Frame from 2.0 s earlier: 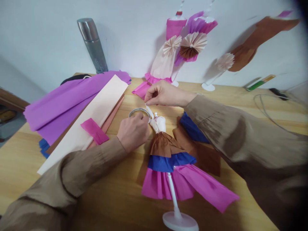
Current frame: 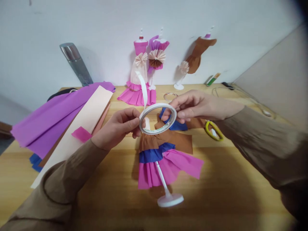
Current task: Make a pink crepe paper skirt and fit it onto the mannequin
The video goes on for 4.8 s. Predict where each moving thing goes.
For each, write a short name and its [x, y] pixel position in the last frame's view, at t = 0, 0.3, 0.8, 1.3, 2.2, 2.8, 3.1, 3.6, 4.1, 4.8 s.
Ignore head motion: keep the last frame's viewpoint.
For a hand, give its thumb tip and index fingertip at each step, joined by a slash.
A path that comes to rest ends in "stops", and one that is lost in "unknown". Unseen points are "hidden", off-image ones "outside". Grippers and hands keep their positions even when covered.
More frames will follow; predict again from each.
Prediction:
white tape roll: [158, 119] [168, 140] [155, 147] [242, 103] [189, 110] stops
mannequin with brown, blue and pink tiered paper skirt: [154, 155] [154, 155] [154, 155] [154, 155] [154, 155] [160, 154] [158, 154] [158, 152] [158, 149] [156, 148]
left hand: [146, 121]/[140, 125] [158, 137]/[153, 148] [157, 136]/[145, 145] [145, 123]/[143, 130] [148, 149]/[145, 151] [158, 147]/[158, 149] [160, 149]/[159, 146] [155, 140]/[155, 143] [155, 137]/[155, 140] [155, 138]/[158, 142]
right hand: [175, 121]/[167, 120] [189, 137]/[182, 140] [164, 143]/[162, 144] [252, 117]/[250, 118] [183, 144]/[179, 139] [180, 154]/[173, 153] [178, 157]/[174, 156] [176, 159]/[171, 159] [170, 157]/[167, 155] [163, 141]/[165, 131]

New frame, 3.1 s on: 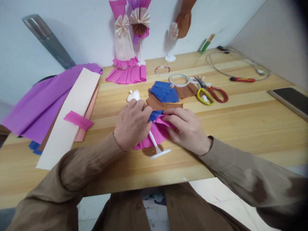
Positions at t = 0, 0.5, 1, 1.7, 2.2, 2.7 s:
mannequin with brown, blue and pink tiered paper skirt: [150, 124] [150, 124] [149, 121] [147, 121] [147, 117] [150, 120]
left hand: [150, 118]/[148, 116] [144, 110]/[144, 114] [143, 108]/[144, 111] [144, 108]/[146, 112] [158, 140]/[160, 149] [180, 133]/[184, 136]
right hand: [167, 122]/[162, 122] [165, 124]/[161, 125] [158, 123]/[157, 122] [152, 110]/[153, 100] [157, 109]/[159, 112] [168, 100]/[167, 102]

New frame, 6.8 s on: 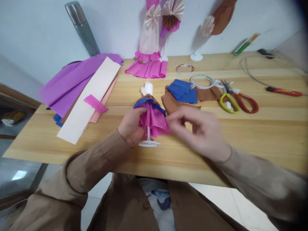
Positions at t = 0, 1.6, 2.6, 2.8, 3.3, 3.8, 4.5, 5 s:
left hand: [149, 108]/[153, 104] [156, 109]/[155, 102] [156, 106]/[155, 106] [159, 109]/[158, 108] [152, 105]/[152, 103] [156, 105]/[151, 102] [153, 109]/[151, 104] [153, 108]/[150, 102]
right hand: [167, 121]/[166, 120] [158, 113]/[153, 103] [158, 99]/[152, 101] [158, 98]/[152, 100] [156, 98]/[152, 100] [155, 99]/[152, 100] [164, 99]/[160, 100] [163, 104]/[166, 108]

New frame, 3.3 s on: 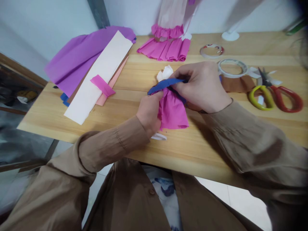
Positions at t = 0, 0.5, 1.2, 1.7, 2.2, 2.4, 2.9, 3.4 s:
left hand: [166, 90]/[167, 86] [173, 89]/[167, 85] [167, 94]/[166, 88] [166, 93]/[165, 86] [162, 91]/[160, 84] [163, 90]/[161, 83] [175, 88]/[174, 81] [171, 91]/[172, 83]
right hand: [172, 81]/[167, 84] [171, 83]/[167, 85] [183, 84]/[176, 85] [179, 90]/[182, 95] [177, 92]/[185, 95] [176, 92]/[183, 95] [176, 91]/[180, 94] [177, 85]/[178, 91]

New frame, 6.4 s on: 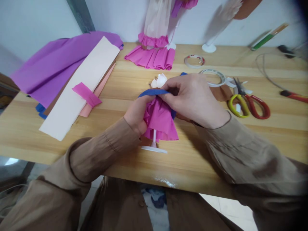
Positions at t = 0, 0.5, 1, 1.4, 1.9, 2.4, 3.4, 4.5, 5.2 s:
mannequin with brown, blue and pink tiered paper skirt: [157, 110] [157, 109] [157, 111] [157, 110] [160, 111] [161, 112] [162, 112] stops
left hand: [161, 96]/[163, 92] [159, 97]/[159, 91] [158, 98]/[160, 96] [157, 96]/[158, 92] [162, 101]/[162, 97] [164, 101]/[165, 99] [163, 102]/[163, 100] [160, 100]/[167, 95] [162, 100]/[163, 98]
right hand: [160, 93]/[159, 99] [159, 94]/[161, 102] [160, 90]/[161, 100] [161, 92]/[156, 93] [165, 88]/[159, 91] [158, 90]/[156, 95] [160, 92]/[155, 93] [167, 72]/[167, 105] [170, 71]/[172, 101]

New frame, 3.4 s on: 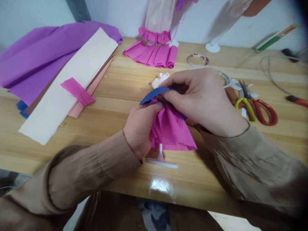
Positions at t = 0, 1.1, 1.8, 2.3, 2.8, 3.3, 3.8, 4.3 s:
mannequin with brown, blue and pink tiered paper skirt: [163, 115] [163, 118] [165, 117] [166, 115] [166, 118] [167, 117] [179, 121] [169, 119]
left hand: [164, 104]/[165, 101] [161, 101]/[170, 96] [164, 101]/[165, 99] [158, 100]/[164, 98] [169, 104]/[173, 98] [172, 102]/[178, 99] [161, 117]/[171, 121] [157, 128]/[156, 90]
right hand: [161, 91]/[155, 93] [173, 66]/[170, 107] [179, 64]/[177, 103] [164, 85]/[178, 106] [179, 105]/[194, 121] [195, 109]/[194, 119] [232, 178]/[217, 174] [165, 168]/[157, 166]

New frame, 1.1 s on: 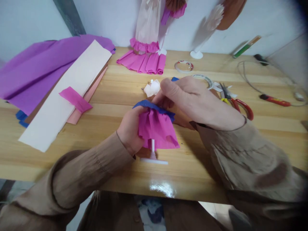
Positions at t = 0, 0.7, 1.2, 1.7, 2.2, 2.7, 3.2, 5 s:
mannequin with brown, blue and pink tiered paper skirt: [154, 119] [155, 119] [155, 117] [155, 120] [157, 119] [166, 122] [159, 120] [149, 118]
left hand: [151, 105]/[158, 100] [154, 105]/[154, 103] [148, 105]/[153, 102] [158, 108]/[161, 102] [160, 106]/[165, 103] [150, 119]/[159, 122] [146, 128]/[143, 98] [137, 104]/[134, 108]
right hand: [156, 78]/[159, 110] [159, 77]/[163, 107] [152, 92]/[164, 109] [165, 108]/[177, 121] [178, 111]/[178, 120] [203, 164]/[192, 161] [157, 163]/[151, 163] unknown

